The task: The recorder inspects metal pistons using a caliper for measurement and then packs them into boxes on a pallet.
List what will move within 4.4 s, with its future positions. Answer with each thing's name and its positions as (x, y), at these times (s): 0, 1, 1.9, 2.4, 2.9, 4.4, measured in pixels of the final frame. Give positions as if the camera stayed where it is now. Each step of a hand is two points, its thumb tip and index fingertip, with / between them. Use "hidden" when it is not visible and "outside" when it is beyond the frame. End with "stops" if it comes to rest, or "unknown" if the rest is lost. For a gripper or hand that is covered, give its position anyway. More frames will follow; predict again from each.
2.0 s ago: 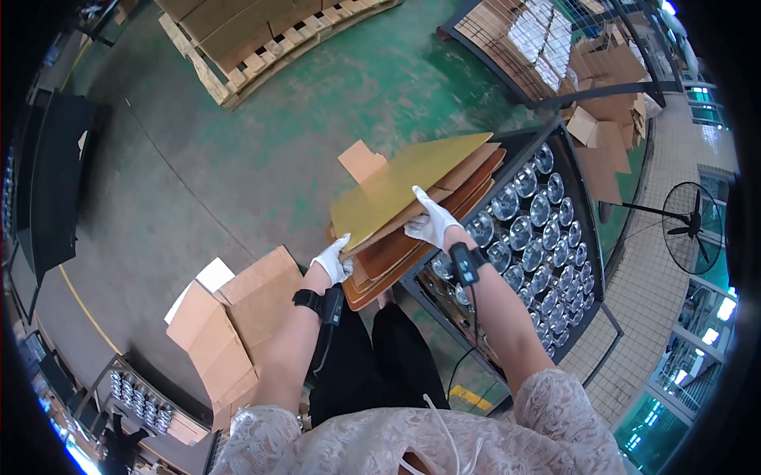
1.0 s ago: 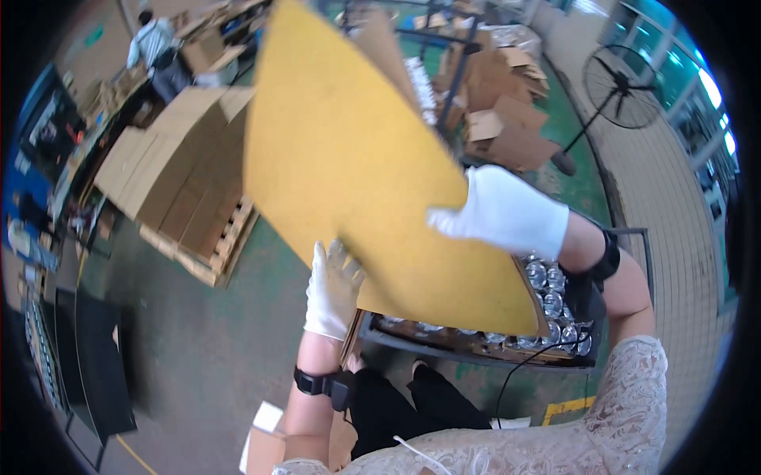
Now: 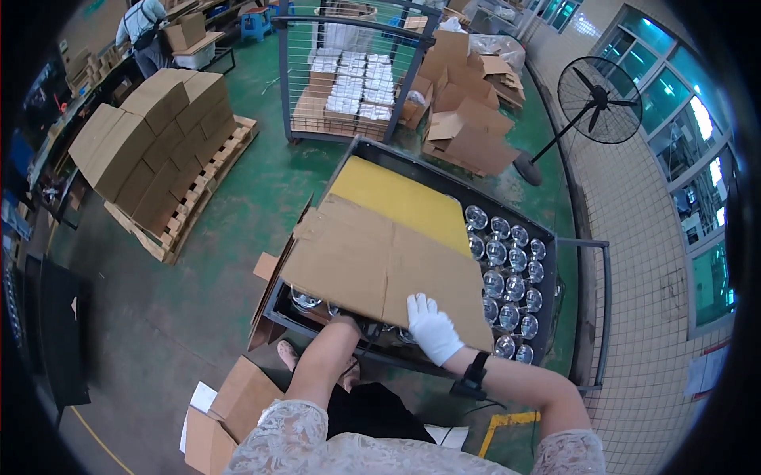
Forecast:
wide cardboard sheet with labels: (386, 267) (368, 284) stops
narrow creased cardboard strip: (266, 267) (266, 267) (293, 263) (260, 236) (305, 195) (401, 207)
left hand: (351, 229)/(378, 219) (227, 319)/(232, 323) (285, 278)/(290, 290) (254, 245)/(255, 248) (259, 227)/(263, 222) (318, 319)/(314, 330)
right hand: (418, 319)/(415, 299) (346, 348)/(342, 329) (276, 283)/(275, 280) (273, 287)/(274, 285) (342, 261)/(333, 260) (408, 231)/(407, 230)

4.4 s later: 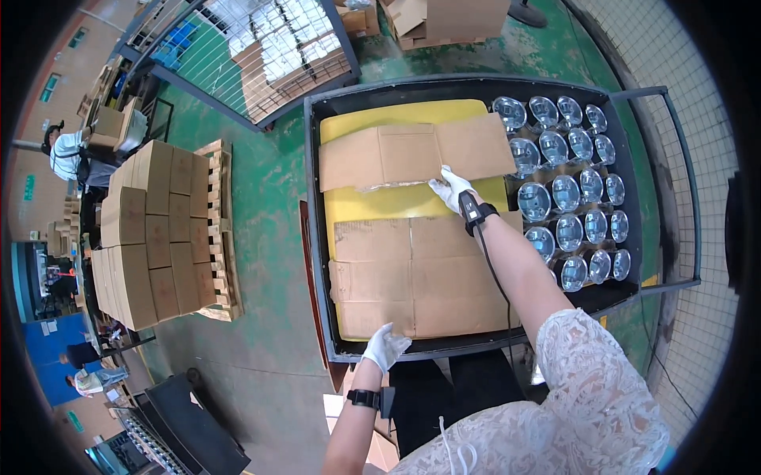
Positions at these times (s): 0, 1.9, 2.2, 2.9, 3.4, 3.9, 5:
wide cardboard sheet with labels: (416, 275) (457, 253) (458, 303) (428, 267) (417, 265) stops
narrow creased cardboard strip: (414, 154) (418, 157) (418, 157) (418, 157) (412, 155) (399, 160) (395, 153)
left hand: (388, 324)/(391, 328) (355, 281)/(358, 281) (283, 321)/(320, 301) (356, 324)/(339, 316) (391, 320)/(371, 296) (396, 313)/(377, 292) (395, 420)/(403, 418)
right hand: (439, 169)/(437, 166) (562, 251)/(562, 236) (570, 295)/(573, 287) (528, 274)/(518, 272) (408, 198)/(395, 180) (400, 192)/(388, 178) (420, 318)/(405, 301)

